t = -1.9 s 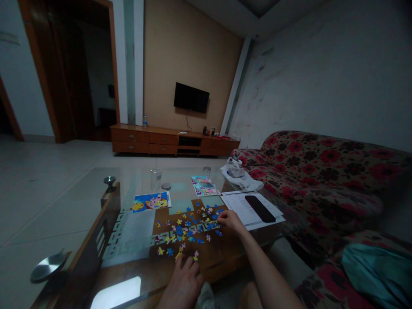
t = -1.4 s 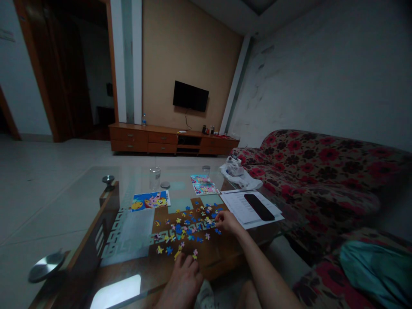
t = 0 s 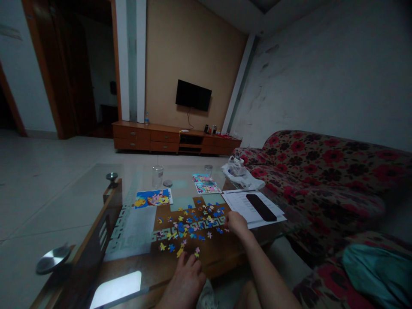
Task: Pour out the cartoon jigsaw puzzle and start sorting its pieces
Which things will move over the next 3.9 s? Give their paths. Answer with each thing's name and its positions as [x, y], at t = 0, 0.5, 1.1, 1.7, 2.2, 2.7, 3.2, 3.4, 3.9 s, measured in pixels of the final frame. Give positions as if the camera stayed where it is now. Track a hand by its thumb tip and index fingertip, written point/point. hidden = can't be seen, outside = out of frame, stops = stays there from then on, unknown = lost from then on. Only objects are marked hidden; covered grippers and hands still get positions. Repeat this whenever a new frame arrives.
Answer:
left hand: [202, 282]/[202, 282] [202, 283]/[201, 283] [202, 288]/[203, 288] [189, 245]/[189, 230] [191, 239]/[193, 228] [189, 239]/[192, 228] [184, 219]/[187, 218] [188, 217]/[189, 217] [191, 216]/[193, 217]
right hand: [229, 226]/[226, 228] [213, 224]/[210, 220] [214, 223]/[212, 220] [218, 212]/[216, 214] [214, 216]/[212, 215] [192, 222]/[190, 217] [196, 218]/[192, 216] [199, 218]/[194, 217] [204, 212]/[199, 212]

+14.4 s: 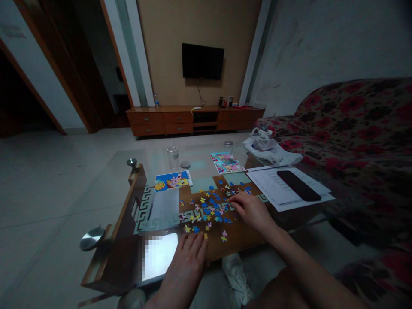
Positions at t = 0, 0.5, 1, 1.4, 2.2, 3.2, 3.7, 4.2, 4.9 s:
left hand: [200, 256]/[208, 242] [205, 263]/[211, 250] [203, 263]/[211, 253] [204, 266]/[213, 256] [207, 267]/[213, 259] [180, 243]/[186, 229] [143, 248]/[145, 248] [119, 253]/[124, 253] [117, 253]/[122, 256]
right hand: [234, 203]/[228, 203] [234, 211]/[230, 213] [233, 211]/[230, 212] [238, 211]/[232, 212] [224, 209]/[221, 211] [190, 216]/[186, 217] [166, 234]/[161, 238] [213, 201]/[210, 201] [222, 193]/[218, 193]

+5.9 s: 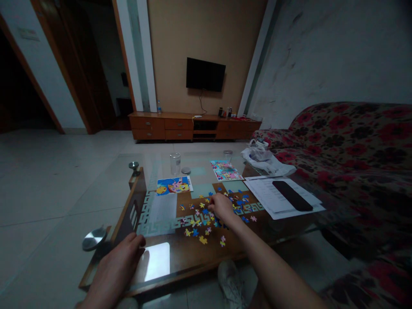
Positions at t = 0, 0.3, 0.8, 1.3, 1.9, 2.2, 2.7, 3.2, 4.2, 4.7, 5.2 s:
pile of loose jigsaw pieces: [210, 215] [210, 215] [210, 215] [210, 215] [210, 215] [210, 215] [210, 215] [210, 215] [210, 215] [222, 212] [225, 208]
blue jigsaw piece: hidden hidden [202, 208] [165, 245] [166, 242] [164, 247] [159, 254] stops
left hand: [137, 250]/[143, 251] [143, 253]/[149, 257] [163, 276]/[169, 279] [179, 302]/[187, 298] [170, 291]/[178, 258] [165, 280]/[174, 258] [179, 257]/[189, 237] [207, 217]/[192, 204] [204, 225]/[185, 213] [215, 213]/[209, 199] [207, 215]/[207, 207]
right hand: [211, 208]/[211, 206] [212, 208]/[211, 204] [205, 206]/[202, 208] [174, 239]/[166, 238] [205, 207]/[199, 208] [228, 194]/[223, 194] [242, 193]/[237, 192] [250, 189]/[244, 189] [258, 197]/[253, 197] [243, 204]/[242, 201] [250, 191]/[246, 191]

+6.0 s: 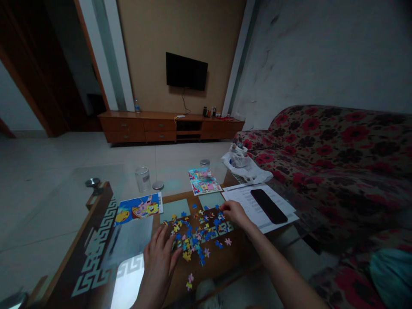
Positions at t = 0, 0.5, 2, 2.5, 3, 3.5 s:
right hand: [225, 213]/[221, 210] [235, 218]/[228, 212] [224, 218]/[221, 219] [226, 220]/[222, 217] [231, 215]/[227, 214] [216, 223]/[214, 220]

